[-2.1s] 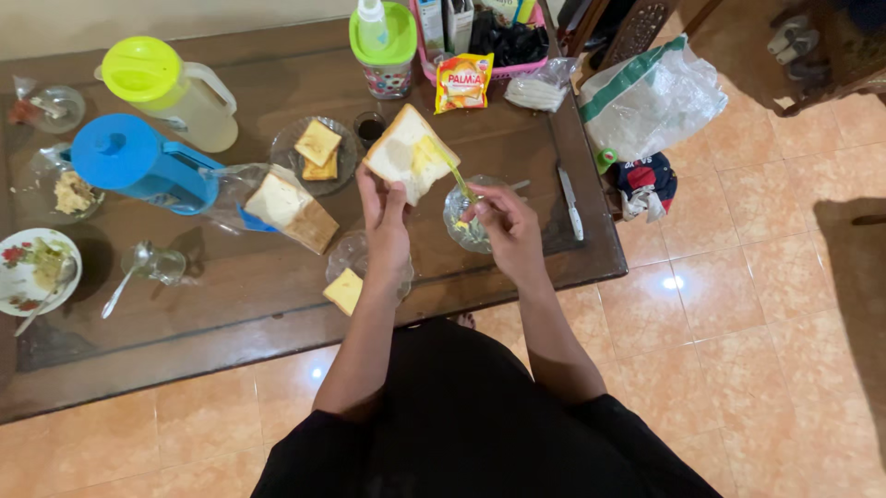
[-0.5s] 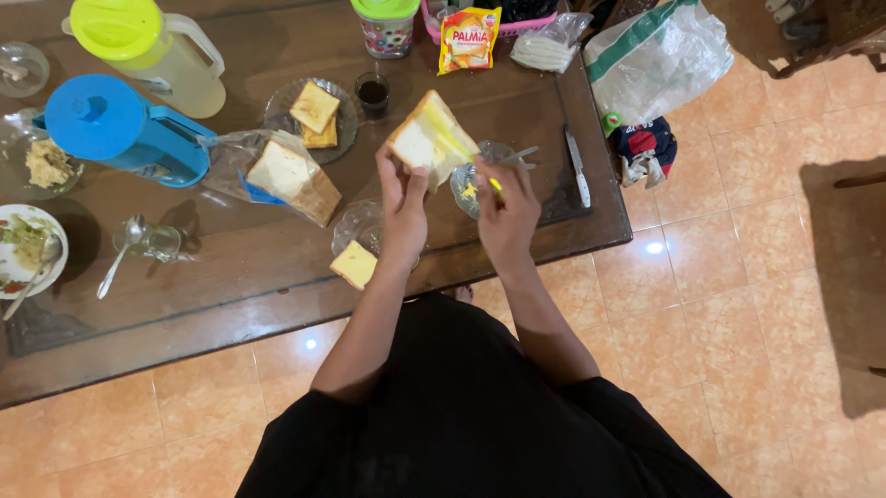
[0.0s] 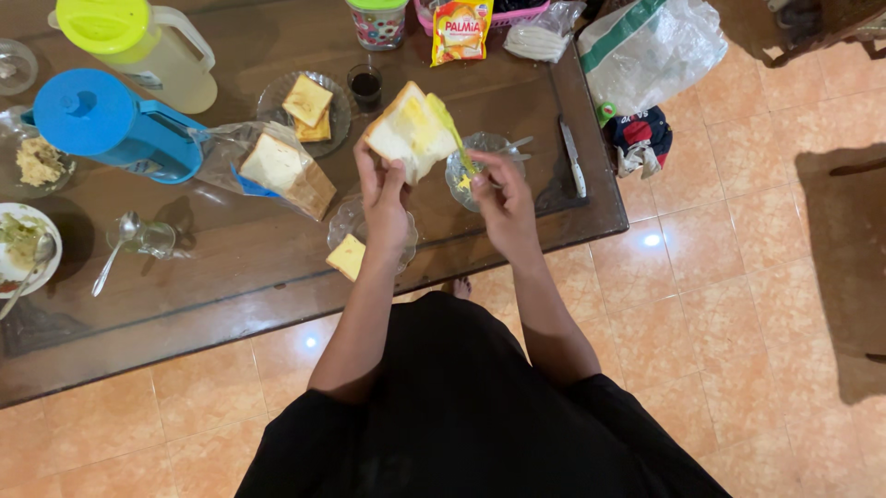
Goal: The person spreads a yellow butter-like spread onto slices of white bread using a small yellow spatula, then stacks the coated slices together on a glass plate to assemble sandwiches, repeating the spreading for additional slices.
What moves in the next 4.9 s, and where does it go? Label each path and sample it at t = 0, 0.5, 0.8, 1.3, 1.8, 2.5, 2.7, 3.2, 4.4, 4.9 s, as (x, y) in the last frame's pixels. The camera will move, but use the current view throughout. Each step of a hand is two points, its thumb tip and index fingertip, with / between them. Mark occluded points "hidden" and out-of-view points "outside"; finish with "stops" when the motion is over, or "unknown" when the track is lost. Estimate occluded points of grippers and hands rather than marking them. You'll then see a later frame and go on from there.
slice of white bread: (411, 131) (432, 135) (435, 135) (440, 134) (440, 130) (433, 116) (436, 116) (444, 124) (445, 143) (444, 141)
small yellow spatula: (454, 136) (476, 143) (464, 152) (462, 161) (470, 152) (484, 131) (484, 129) (489, 137) (473, 161) (484, 155)
left hand: (397, 161)/(376, 130) (417, 164)/(399, 130) (419, 161)/(403, 129) (427, 160)/(410, 125) (427, 157)/(408, 117) (415, 146)/(399, 106) (419, 145)/(403, 105) (420, 148)/(409, 107) (421, 156)/(412, 125) (418, 153)/(410, 125)
right hand: (475, 177)/(470, 156) (490, 174)/(487, 152) (484, 188)/(481, 166) (487, 188)/(482, 169) (487, 180)/(485, 159) (499, 159)/(503, 137) (497, 157)/(501, 136) (500, 174)/(503, 155) (493, 188)/(490, 173) (500, 180)/(498, 166)

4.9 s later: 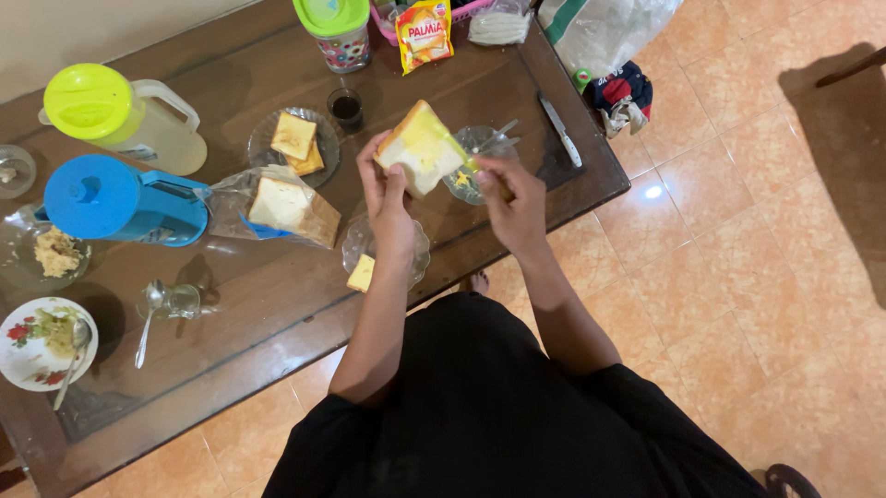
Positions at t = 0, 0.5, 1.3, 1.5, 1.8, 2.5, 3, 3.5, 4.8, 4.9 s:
slice of white bread: (419, 148) (420, 150) (412, 151) (410, 151) (394, 147) (393, 143) (386, 145) (390, 147) (383, 139) (383, 140)
small yellow spatula: (461, 152) (464, 152) (462, 162) (461, 165) (466, 165) (457, 166) (454, 146) (460, 138) (418, 177) (419, 178)
left hand: (397, 165)/(384, 140) (394, 165)/(382, 139) (389, 166)/(374, 141) (388, 167)/(374, 144) (373, 166)/(354, 145) (378, 165)/(362, 141) (364, 168)/(345, 147) (363, 168)/(347, 147) (360, 160)/(345, 140) (357, 161)/(343, 139)
right hand: (482, 172)/(477, 160) (482, 169)/(483, 156) (483, 182)/(480, 172) (484, 184)/(482, 174) (487, 184)/(489, 171) (484, 182)/(486, 174) (482, 173)/(478, 166) (488, 166)/(487, 157) (453, 196)/(451, 183) (451, 199)/(447, 189)

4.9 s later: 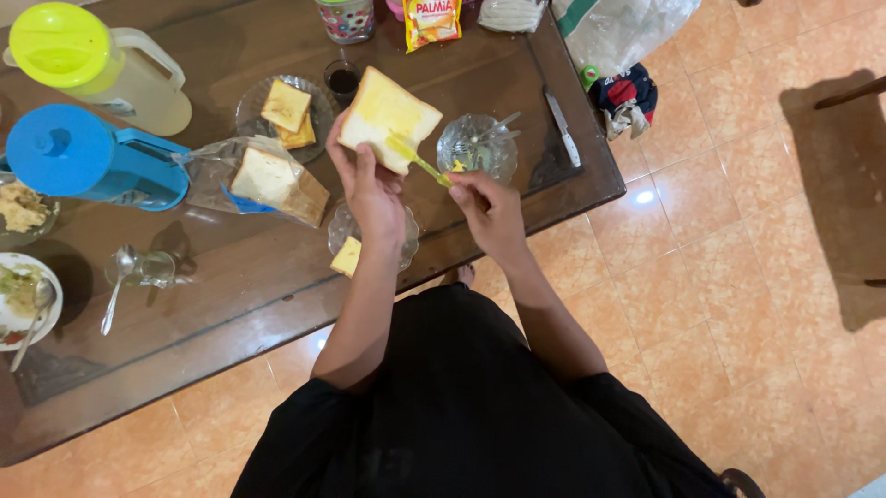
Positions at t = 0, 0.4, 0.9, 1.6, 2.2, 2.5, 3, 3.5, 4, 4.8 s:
slice of white bread: (388, 119) (400, 124) (392, 121) (392, 119) (396, 120) (392, 119) (401, 119) (407, 123) (402, 135) (431, 183)
small yellow spatula: (422, 163) (477, 114) (450, 155) (466, 137) (470, 126) (462, 139) (478, 128) (451, 152) (495, 127) (479, 174)
left hand: (359, 140)/(344, 114) (370, 144)/(354, 117) (364, 144)/(346, 114) (365, 140)/(347, 114) (368, 144)/(346, 117) (368, 143)/(348, 118) (370, 139)/(353, 112) (379, 142)/(363, 117) (378, 150)/(367, 126) (423, 186)/(423, 171)
right hand: (454, 188)/(451, 176) (496, 153)/(492, 144) (481, 172)/(475, 171) (492, 166)/(490, 152) (496, 160)/(490, 152) (488, 167)/(489, 155) (501, 168)/(496, 163) (476, 176)/(475, 163) (513, 162)/(508, 157) (496, 186)/(496, 181)

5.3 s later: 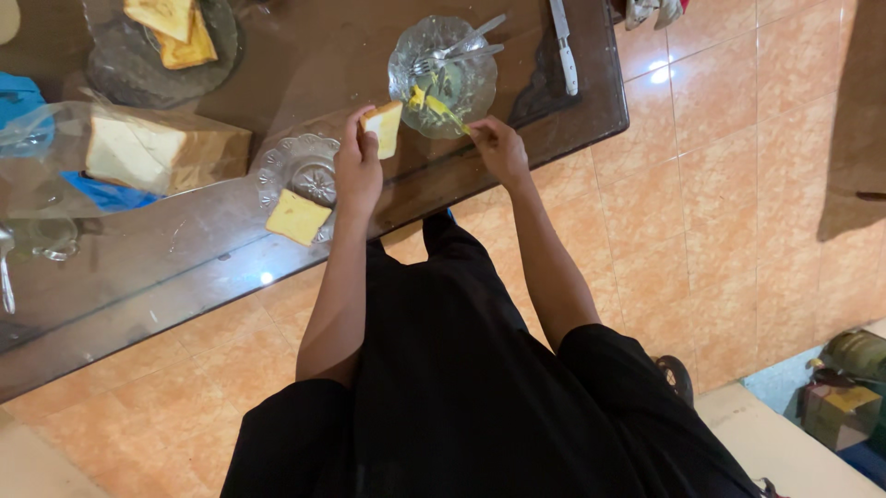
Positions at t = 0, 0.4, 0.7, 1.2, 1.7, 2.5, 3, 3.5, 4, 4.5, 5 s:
slice of white bread: (383, 127) (382, 123) (376, 114) (361, 125) (342, 158) (339, 166) (348, 173) (339, 159) (334, 154) (344, 155) (347, 144)
small yellow spatula: (448, 115) (447, 119) (454, 106) (381, 141) (368, 163) (364, 201) (369, 181) (389, 148) (381, 157) (415, 132) (375, 162)
left hand: (368, 131)/(369, 106) (366, 129)/(365, 105) (356, 122)/(350, 91) (325, 146)/(313, 90) (296, 170)/(302, 151) (292, 170)/(299, 143) (300, 175)/(309, 145) (287, 167)/(291, 129) (279, 165)/(281, 128) (289, 169)/(289, 126) (294, 157)/(294, 120)
right hand: (471, 129)/(472, 123) (474, 136)/(474, 129) (480, 136)/(474, 130) (431, 168)/(423, 154) (428, 183)/(415, 168) (431, 196)/(411, 199) (432, 185)/(412, 178) (442, 171)/(432, 153) (429, 183)/(418, 167) (456, 166)/(450, 144) (425, 186)/(415, 169)

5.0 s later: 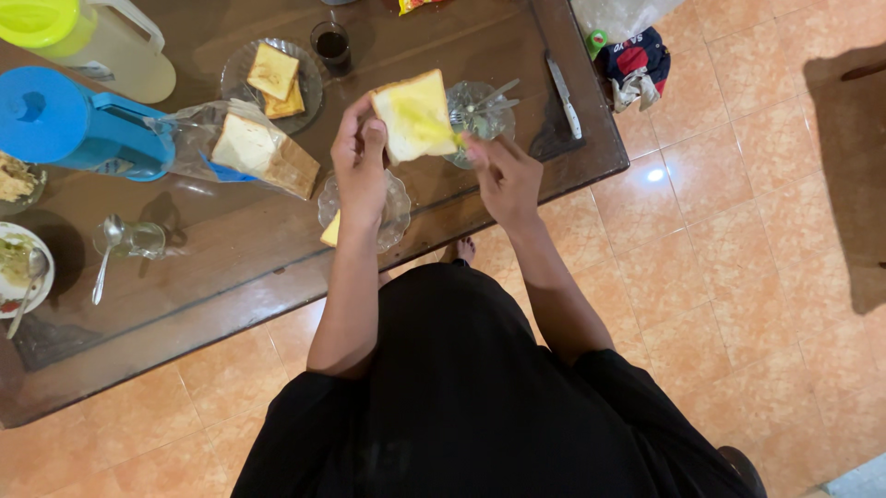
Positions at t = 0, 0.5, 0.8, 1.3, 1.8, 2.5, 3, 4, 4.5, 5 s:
slice of white bread: (414, 116) (409, 118) (420, 145) (417, 167) (409, 159) (416, 158) (414, 168) (402, 70) (382, 79) (424, 98)
small yellow spatula: (435, 127) (424, 158) (500, 109) (469, 154) (465, 158) (493, 142) (472, 152) (452, 107) (456, 120) (445, 119)
left hand: (376, 118)/(378, 98) (375, 119)/(375, 96) (392, 141)/(388, 121) (394, 169)/(396, 162) (390, 166)/(381, 154) (396, 164)/(395, 154) (396, 172)/(395, 163) (387, 105)/(362, 74) (371, 114)/(331, 83) (396, 124)/(360, 92)
right hand: (471, 150)/(465, 133) (468, 162)/(460, 153) (519, 138)/(518, 131) (487, 170)/(486, 159) (484, 172)/(480, 172) (513, 154)/(512, 147) (504, 151)/(497, 147) (488, 126)/(481, 109) (492, 143)/(490, 123) (493, 130)/(486, 114)

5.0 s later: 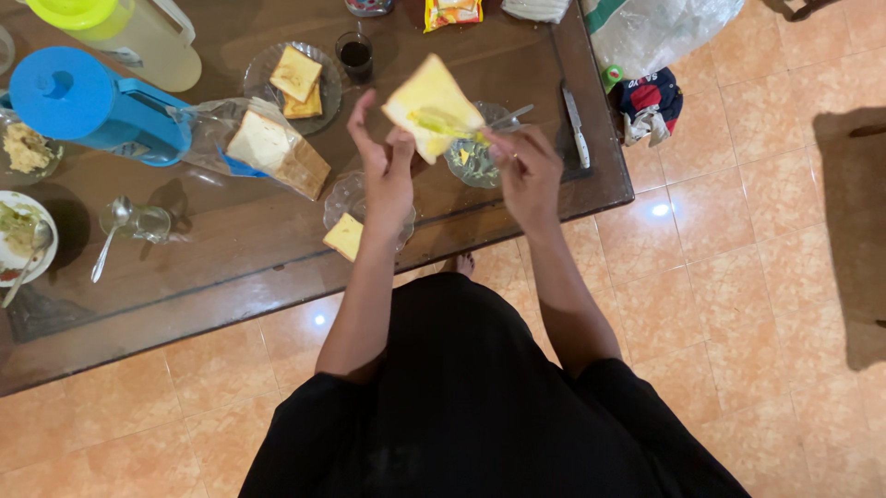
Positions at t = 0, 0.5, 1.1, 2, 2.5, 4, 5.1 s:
slice of white bread: (432, 108) (452, 135) (452, 135) (444, 137) (441, 144) (457, 123) (456, 125)
small yellow spatula: (450, 129) (472, 122) (468, 118) (462, 157) (455, 156) (476, 128) (475, 131)
left hand: (403, 130)/(372, 97) (418, 139)/(416, 111) (418, 139)/(418, 110) (409, 140)/(405, 113) (407, 146)/(405, 120) (449, 157)/(431, 108) (447, 157)/(432, 112)
right hand: (494, 143)/(488, 128) (522, 127)/(507, 116) (513, 122)/(501, 114) (506, 147)/(494, 139) (496, 148)/(486, 144) (526, 142)/(505, 129) (520, 139)/(505, 124)

